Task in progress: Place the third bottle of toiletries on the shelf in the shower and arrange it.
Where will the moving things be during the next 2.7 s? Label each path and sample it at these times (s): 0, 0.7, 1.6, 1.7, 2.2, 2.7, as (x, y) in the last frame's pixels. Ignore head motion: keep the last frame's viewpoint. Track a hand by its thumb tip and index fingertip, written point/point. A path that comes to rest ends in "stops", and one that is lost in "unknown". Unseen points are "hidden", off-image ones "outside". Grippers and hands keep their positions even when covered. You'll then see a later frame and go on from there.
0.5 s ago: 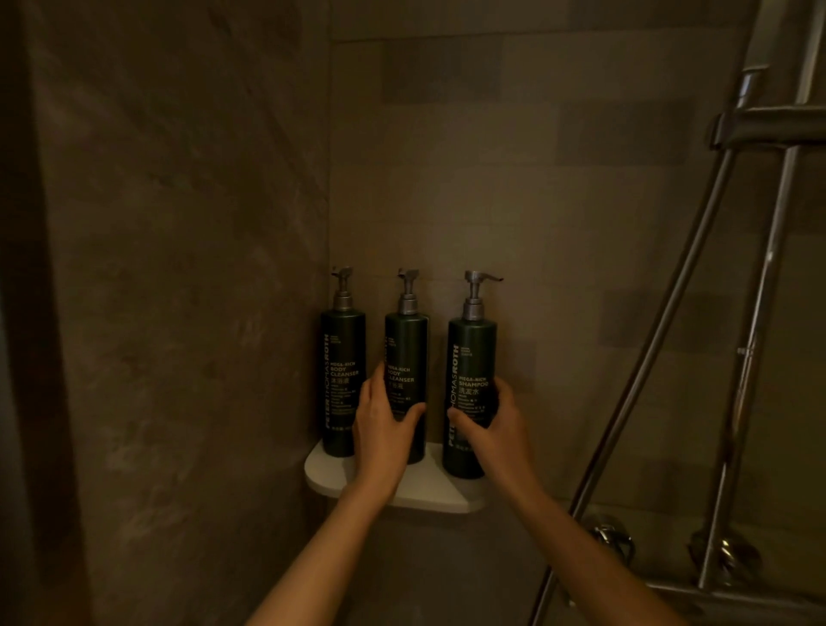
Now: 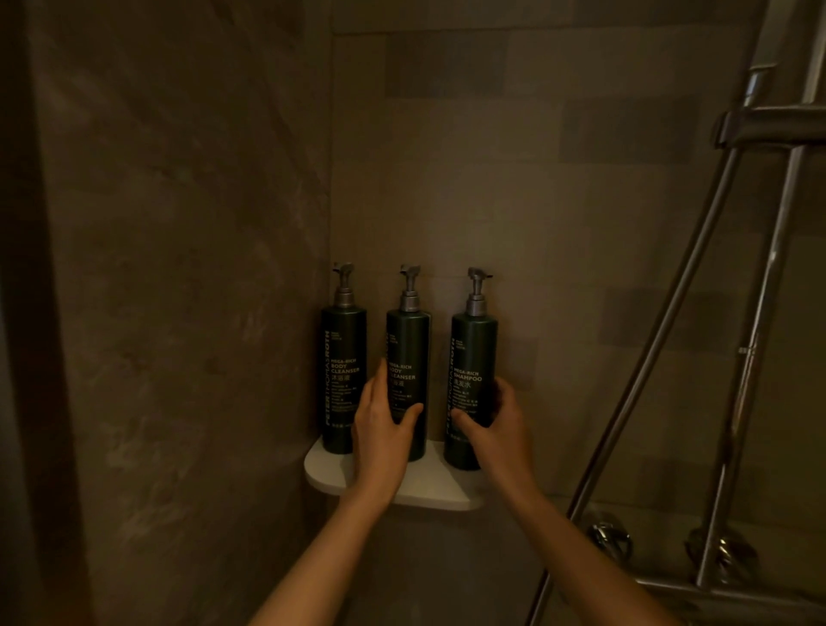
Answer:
right hand: (451, 410)/(483, 372) (451, 408)/(486, 372) (448, 419)/(477, 385) (449, 419)/(479, 385) (450, 418)/(480, 385) (466, 431)/(508, 399)

